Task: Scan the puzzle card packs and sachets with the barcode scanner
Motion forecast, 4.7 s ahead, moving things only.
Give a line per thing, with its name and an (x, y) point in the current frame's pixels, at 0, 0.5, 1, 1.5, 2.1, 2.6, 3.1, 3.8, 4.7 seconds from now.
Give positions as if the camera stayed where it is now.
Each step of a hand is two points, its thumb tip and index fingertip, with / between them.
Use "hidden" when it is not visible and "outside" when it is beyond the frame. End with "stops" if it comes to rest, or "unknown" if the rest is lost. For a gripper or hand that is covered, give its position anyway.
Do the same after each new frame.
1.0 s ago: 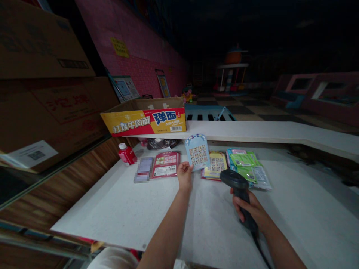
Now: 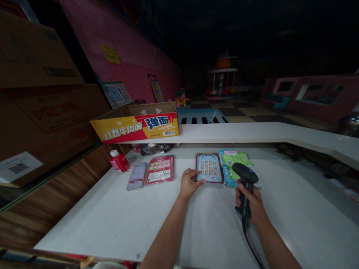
black barcode scanner: (246, 186) (240, 189) (239, 191) (239, 190) (239, 190) (239, 189) (237, 189) (234, 190) (246, 186)
red puzzle card pack: (160, 169) (160, 169) (160, 169) (161, 172) (162, 173) (172, 156) (191, 156) (191, 155) (206, 170)
left hand: (206, 181)/(201, 172) (199, 176)/(197, 171) (164, 176)/(153, 171) (170, 179)/(153, 171) (160, 179)/(155, 176) (169, 172)/(165, 168) (185, 168)/(182, 164) (185, 169)/(182, 165) (198, 176)/(194, 168)
right hand: (238, 184)/(238, 183) (233, 187)/(231, 184) (231, 189)/(231, 186) (231, 190)/(230, 186) (232, 189)/(231, 186) (232, 189)/(231, 187) (230, 189)/(228, 184) (227, 196)/(226, 193) (239, 185)/(238, 183)

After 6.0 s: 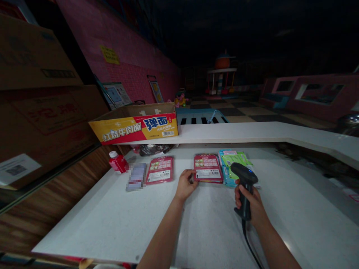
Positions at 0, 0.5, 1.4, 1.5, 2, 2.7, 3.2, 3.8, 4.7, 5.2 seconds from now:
red puzzle card pack: (160, 170) (160, 170) (160, 170) (160, 170) (159, 174) (162, 173) (164, 176) (163, 178) (160, 170) (185, 153)
red puzzle card pack: hidden hidden hidden hidden hidden hidden hidden hidden (169, 178) (163, 172)
left hand: (198, 181)/(198, 173) (200, 183)/(200, 170) (163, 179)/(149, 174) (161, 179)/(148, 174) (145, 177)/(146, 173) (167, 179)/(167, 176) (170, 186)/(156, 178) (162, 187)/(153, 182) (160, 185)/(155, 184) (181, 169)/(178, 169)

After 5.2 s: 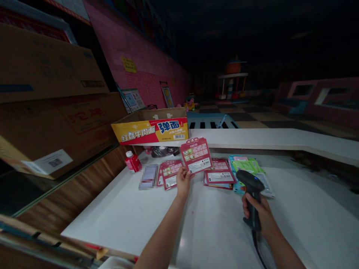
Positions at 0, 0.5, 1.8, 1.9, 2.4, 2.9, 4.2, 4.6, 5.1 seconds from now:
black barcode scanner: (252, 194) (244, 197) (260, 191) (260, 192) (259, 192) (259, 192) (258, 194) stops
red puzzle card pack: (196, 155) (196, 157) (212, 171) (216, 170) (219, 168) (216, 167) (219, 172) stops
left hand: (191, 171)/(188, 171) (192, 172)/(188, 171) (203, 175)/(197, 173) (207, 176)/(201, 174) (207, 180)/(207, 175) (216, 177)/(214, 168) (183, 178)/(176, 170) (178, 184)/(162, 174) (167, 183)/(166, 180)
right hand: (245, 194)/(243, 190) (238, 202)/(236, 199) (252, 190)/(251, 189) (252, 190)/(251, 189) (252, 190)/(251, 189) (251, 190)/(250, 190) (251, 193)/(249, 191) stops

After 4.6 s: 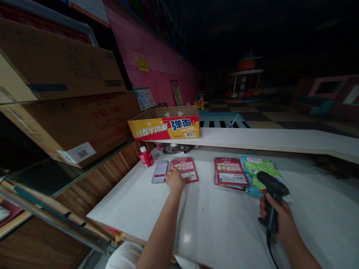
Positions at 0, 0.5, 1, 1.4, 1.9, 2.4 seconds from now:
black barcode scanner: (273, 197) (272, 196) (272, 196) (268, 195) (257, 196) (259, 198)
red puzzle card pack: (184, 170) (185, 172) (190, 156) (210, 154) stops
left hand: (188, 179)/(173, 169) (178, 178)/(176, 174) (191, 173)/(184, 166) (204, 168)/(202, 167) stops
right hand: (264, 194)/(262, 192) (264, 194)/(261, 192) (265, 193)/(262, 192) (261, 194)/(258, 193) (252, 202)/(248, 197) (252, 201)/(250, 198)

